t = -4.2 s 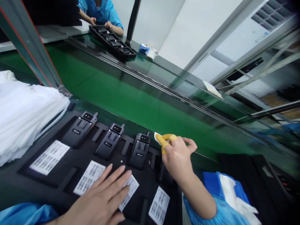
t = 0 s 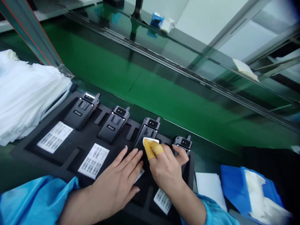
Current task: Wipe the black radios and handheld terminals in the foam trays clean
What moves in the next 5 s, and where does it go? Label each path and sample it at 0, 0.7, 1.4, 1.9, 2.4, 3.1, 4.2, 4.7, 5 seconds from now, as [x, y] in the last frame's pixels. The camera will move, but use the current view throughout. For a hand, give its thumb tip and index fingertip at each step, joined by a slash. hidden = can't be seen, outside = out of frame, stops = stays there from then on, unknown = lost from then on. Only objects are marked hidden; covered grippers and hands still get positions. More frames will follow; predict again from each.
small folded white wipe: [150, 141] [145, 140] [299, 193] outside [244, 174] [191, 141] [192, 140] [186, 134] [191, 137]
left hand: [142, 186]/[144, 163] [142, 186]/[145, 163] [146, 182]/[151, 163] [179, 212]/[182, 183] [175, 218]/[179, 182] [170, 198]/[180, 180] [166, 196]/[177, 180] [164, 196]/[176, 180] [163, 195]/[177, 180]
right hand: [154, 153]/[148, 156] [149, 154]/[142, 152] outside/[297, 212] outside [263, 202]/[246, 193] [200, 155]/[189, 156] [196, 152]/[184, 147] [199, 148]/[188, 148] [202, 151]/[192, 154]

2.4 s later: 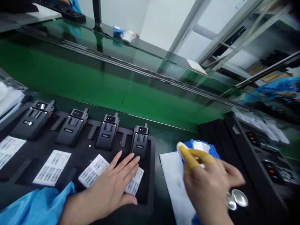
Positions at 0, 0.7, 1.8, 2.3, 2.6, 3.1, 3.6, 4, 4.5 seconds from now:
small folded white wipe: [180, 147] [147, 131] [147, 130] [141, 127] [146, 128] [141, 125] [144, 129] [151, 131] [147, 126]
left hand: [137, 202]/[140, 169] [132, 186]/[141, 167] [129, 186]/[139, 168] stops
right hand: [192, 164]/[182, 160] [153, 140]/[147, 144] [151, 140]/[141, 138] [150, 135]/[144, 138] [154, 137]/[148, 142] [149, 135]/[144, 140] [152, 139]/[145, 141] [158, 140]/[150, 140] [155, 135]/[149, 141]

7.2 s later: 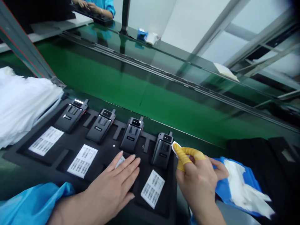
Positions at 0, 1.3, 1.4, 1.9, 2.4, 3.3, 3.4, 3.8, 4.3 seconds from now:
small folded white wipe: [175, 147] [144, 125] [138, 123] [136, 123] [147, 123] [138, 121] [140, 121] [145, 125] [136, 123]
left hand: [134, 190]/[144, 171] [119, 173]/[131, 162] [120, 171]/[131, 159] [121, 169]/[131, 158] [120, 168]/[130, 157] [121, 167]/[130, 157] [119, 168]/[130, 157] [119, 168]/[131, 157] [125, 168]/[131, 157]
right hand: [184, 161]/[179, 166] [155, 131]/[146, 124] [148, 127]/[140, 122] [146, 131]/[137, 132] [156, 133]/[147, 133] [145, 130]/[142, 135] [146, 131]/[143, 138] [151, 134]/[148, 138] [144, 132]/[138, 134]

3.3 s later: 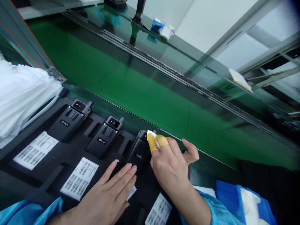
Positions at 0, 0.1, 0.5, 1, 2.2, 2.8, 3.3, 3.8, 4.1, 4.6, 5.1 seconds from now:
small folded white wipe: [151, 134] [152, 135] [158, 140] [147, 136] [161, 142] [165, 161] [165, 146] [160, 141] [163, 143] [153, 189] [146, 200]
left hand: [126, 192]/[137, 179] [124, 193]/[138, 179] [124, 193]/[138, 179] [131, 195]/[138, 179] [132, 197]/[139, 180] [125, 194]/[138, 179] [125, 194]/[140, 181] [125, 195]/[139, 180] [124, 194]/[138, 179] [125, 198]/[139, 181] [126, 210]/[133, 205]
right hand: [160, 149]/[153, 153] [161, 150]/[155, 156] [166, 154]/[161, 156] [157, 151]/[149, 151] [169, 156]/[163, 161] [175, 176]/[167, 178] [174, 162]/[166, 162] [170, 155]/[162, 161] [173, 157]/[164, 158] [165, 205]/[156, 198] unknown

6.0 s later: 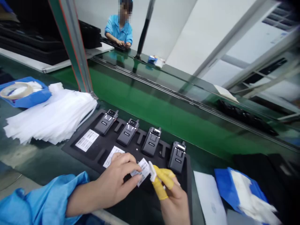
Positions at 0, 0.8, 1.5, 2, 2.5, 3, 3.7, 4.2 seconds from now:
small folded white wipe: [152, 171] [142, 127] [135, 124] [140, 126] [142, 124] [138, 123] [151, 133] [150, 136]
left hand: [138, 172]/[142, 172] [121, 162]/[128, 151] stops
right hand: [153, 178]/[150, 169] [145, 131]/[142, 132] [139, 129]/[134, 130] [144, 132]/[139, 138] [146, 129]/[140, 130] [143, 128]/[138, 131] [155, 139]/[150, 140] [156, 140]/[150, 143]

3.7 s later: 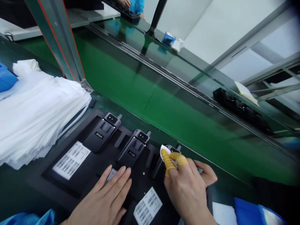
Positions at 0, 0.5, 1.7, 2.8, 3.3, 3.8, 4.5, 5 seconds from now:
small folded white wipe: [165, 151] [165, 157] outside outside outside outside outside hidden
right hand: [173, 167]/[165, 167] [177, 173]/[168, 176] outside outside outside unknown

